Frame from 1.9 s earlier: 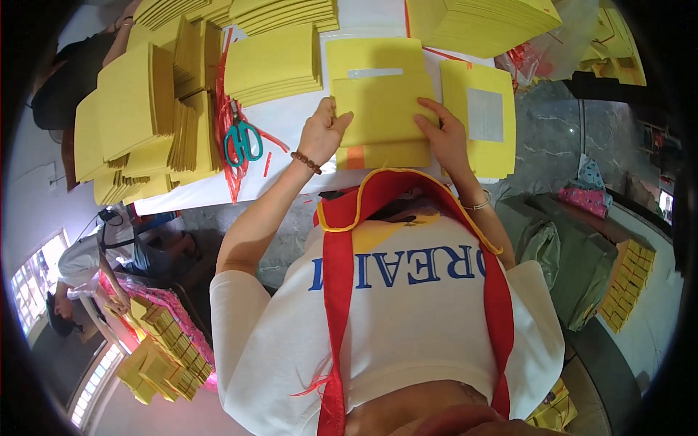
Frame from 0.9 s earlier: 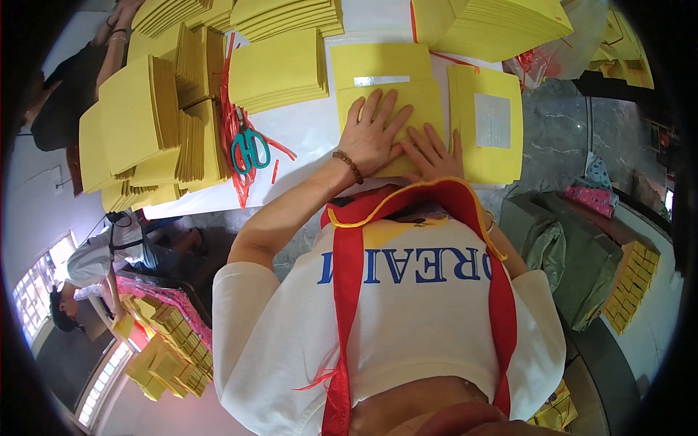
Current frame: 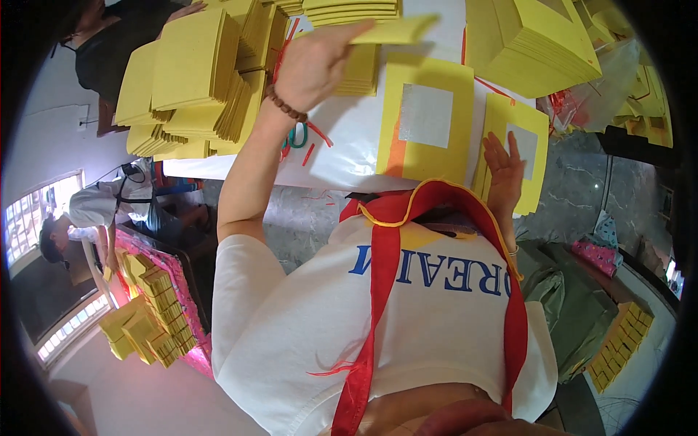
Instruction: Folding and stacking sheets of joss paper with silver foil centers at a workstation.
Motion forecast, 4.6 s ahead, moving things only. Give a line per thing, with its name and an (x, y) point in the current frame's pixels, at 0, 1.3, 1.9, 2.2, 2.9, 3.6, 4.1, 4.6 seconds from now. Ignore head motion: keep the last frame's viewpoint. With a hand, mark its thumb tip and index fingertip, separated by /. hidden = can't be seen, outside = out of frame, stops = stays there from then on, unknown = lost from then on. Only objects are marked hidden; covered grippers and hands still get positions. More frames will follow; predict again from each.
yellow joss paper bundle with silver foil: (390, 31) (327, 61) stops
left hand: (344, 58)/(376, 35) (347, 102)/(352, 71) (379, 136)/(379, 119) (403, 181)/(413, 163) (398, 152)/(397, 145) (393, 142)/(394, 142) (394, 146)/(397, 141) (393, 164)/(412, 151)
right hand: (531, 160)/(512, 131) (477, 149)/(475, 135) (470, 142)/(477, 123) (466, 153)/(475, 133) (450, 162)/(452, 144) (452, 160)/(460, 131) (455, 163)/(458, 134) (454, 147)/(456, 131)

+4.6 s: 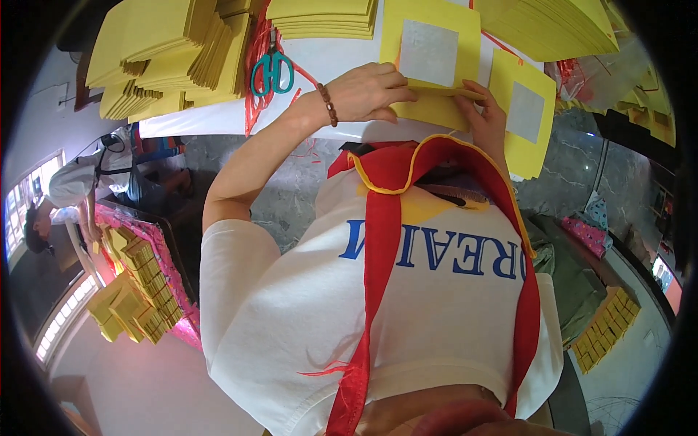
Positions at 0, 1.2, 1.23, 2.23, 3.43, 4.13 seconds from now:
left hand: (391, 110)/(413, 97) (386, 116)/(406, 95) (387, 115)/(405, 95) (375, 81)/(400, 53) (383, 70)/(370, 40) (435, 88)/(446, 61)

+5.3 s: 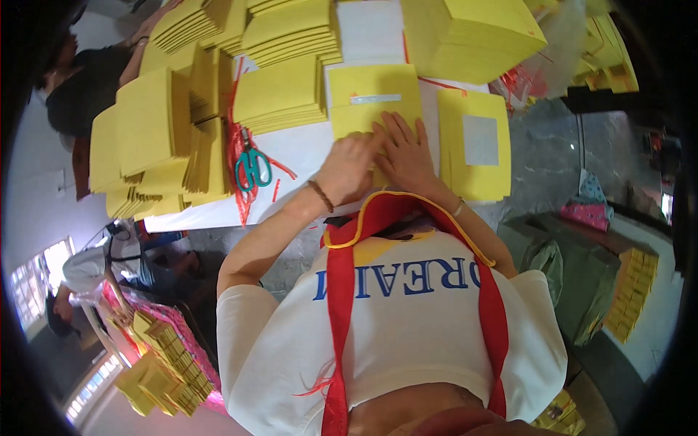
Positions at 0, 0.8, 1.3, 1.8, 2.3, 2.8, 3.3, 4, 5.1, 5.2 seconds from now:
yellow joss paper bundle with silver foil: (377, 133) (283, 85) (282, 83) (282, 84) (274, 84) stops
left hand: (368, 173)/(381, 139) (264, 108)/(278, 85) (270, 109)/(279, 88) (277, 120)/(280, 90) (295, 139)/(296, 108) (349, 144)/(339, 125) (359, 186)/(363, 165) (348, 155)/(350, 153) (338, 156)/(353, 136) (337, 160)/(356, 142)
right hand: (375, 155)/(375, 126) (452, 134)/(449, 122) (443, 135)/(440, 124) (439, 134)/(434, 124) (425, 135)/(428, 118) (414, 141)/(417, 121) (413, 153)/(407, 143) (434, 133)/(419, 123) (420, 155)/(417, 137) (419, 157)/(419, 139)

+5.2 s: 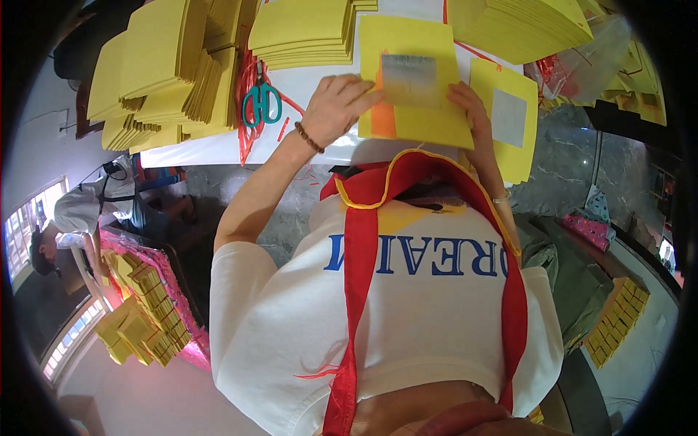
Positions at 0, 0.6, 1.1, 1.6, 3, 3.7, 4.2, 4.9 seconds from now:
yellow joss paper bundle with silver foil: (410, 81) (409, 87) (407, 85) (406, 85) (419, 71) (308, 17) (307, 20) (298, 19)
left hand: (356, 105)/(380, 89) (370, 90)/(366, 97) (372, 85)/(369, 93) (361, 91)/(357, 84) (400, 84)/(425, 63) (292, 32)/(311, 12) (304, 54)/(316, 23) (340, 96)/(341, 64)
right hand: (445, 120)/(447, 99) (442, 104)/(452, 87) (439, 96)/(448, 80) (437, 94)/(446, 79) (483, 103)/(485, 89) (468, 106)/(466, 96) (464, 101)/(461, 90) (451, 103)/(451, 90)

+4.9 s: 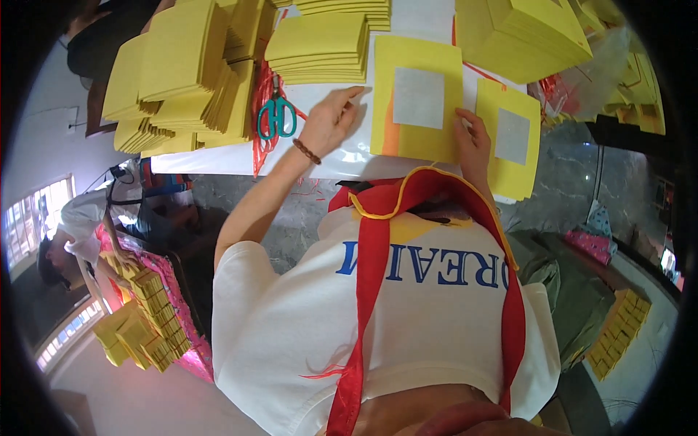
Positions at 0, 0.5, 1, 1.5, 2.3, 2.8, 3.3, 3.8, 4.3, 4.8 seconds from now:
yellow joss paper bundle with silver foil: (418, 98) (418, 98) (418, 98) (420, 98) (420, 96) (420, 95) (421, 93) (421, 140) (419, 116) (416, 113)
left hand: (354, 116)/(355, 84) (375, 129)/(374, 107) (369, 133)/(374, 111) (381, 144)/(386, 138) (379, 131)/(380, 130) (380, 126)/(382, 129) (373, 125)/(390, 104) (377, 152)/(384, 144) (381, 118)/(372, 127) (379, 111)/(374, 113)
right hand: (457, 124)/(458, 112) (450, 120)/(458, 101) (458, 125)/(464, 107) (465, 126)/(451, 128) (478, 119)/(451, 125) (474, 122)/(456, 120) (452, 133)/(451, 122) (447, 163)/(447, 144) (446, 130)/(453, 111) (444, 124)/(450, 107)

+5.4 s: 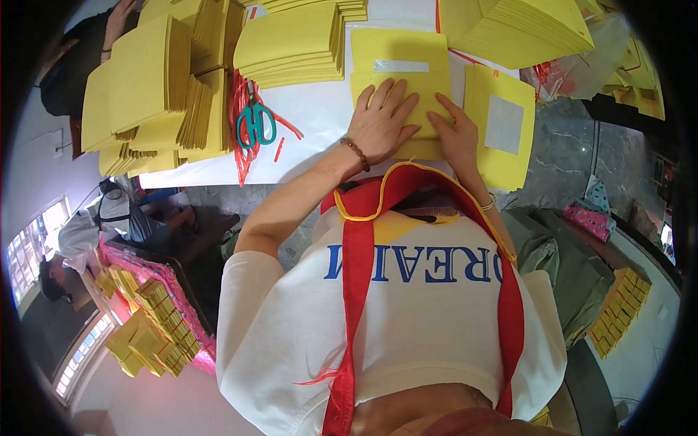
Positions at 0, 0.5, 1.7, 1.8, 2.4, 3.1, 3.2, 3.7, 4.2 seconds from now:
yellow joss paper bundle with silver foil: (401, 105) (402, 107) (430, 99) (429, 91) (294, 26) (293, 37) (293, 37) (286, 34) (282, 30)
left hand: (414, 128)/(415, 97) (405, 134)/(411, 104) (396, 106)/(409, 95) (388, 94)/(401, 82) (266, 45)/(284, 26) (284, 72)/(288, 39) (286, 73)/(288, 39) (280, 70)/(282, 30) (359, 115)/(344, 87)
right hand: (430, 114)/(435, 97) (405, 141)/(416, 109) (461, 89)/(459, 64) (465, 90)/(462, 66) (434, 112)/(442, 85) (422, 116)/(434, 90) (422, 117)/(432, 91) (425, 116)/(434, 91) (440, 117)/(449, 95)

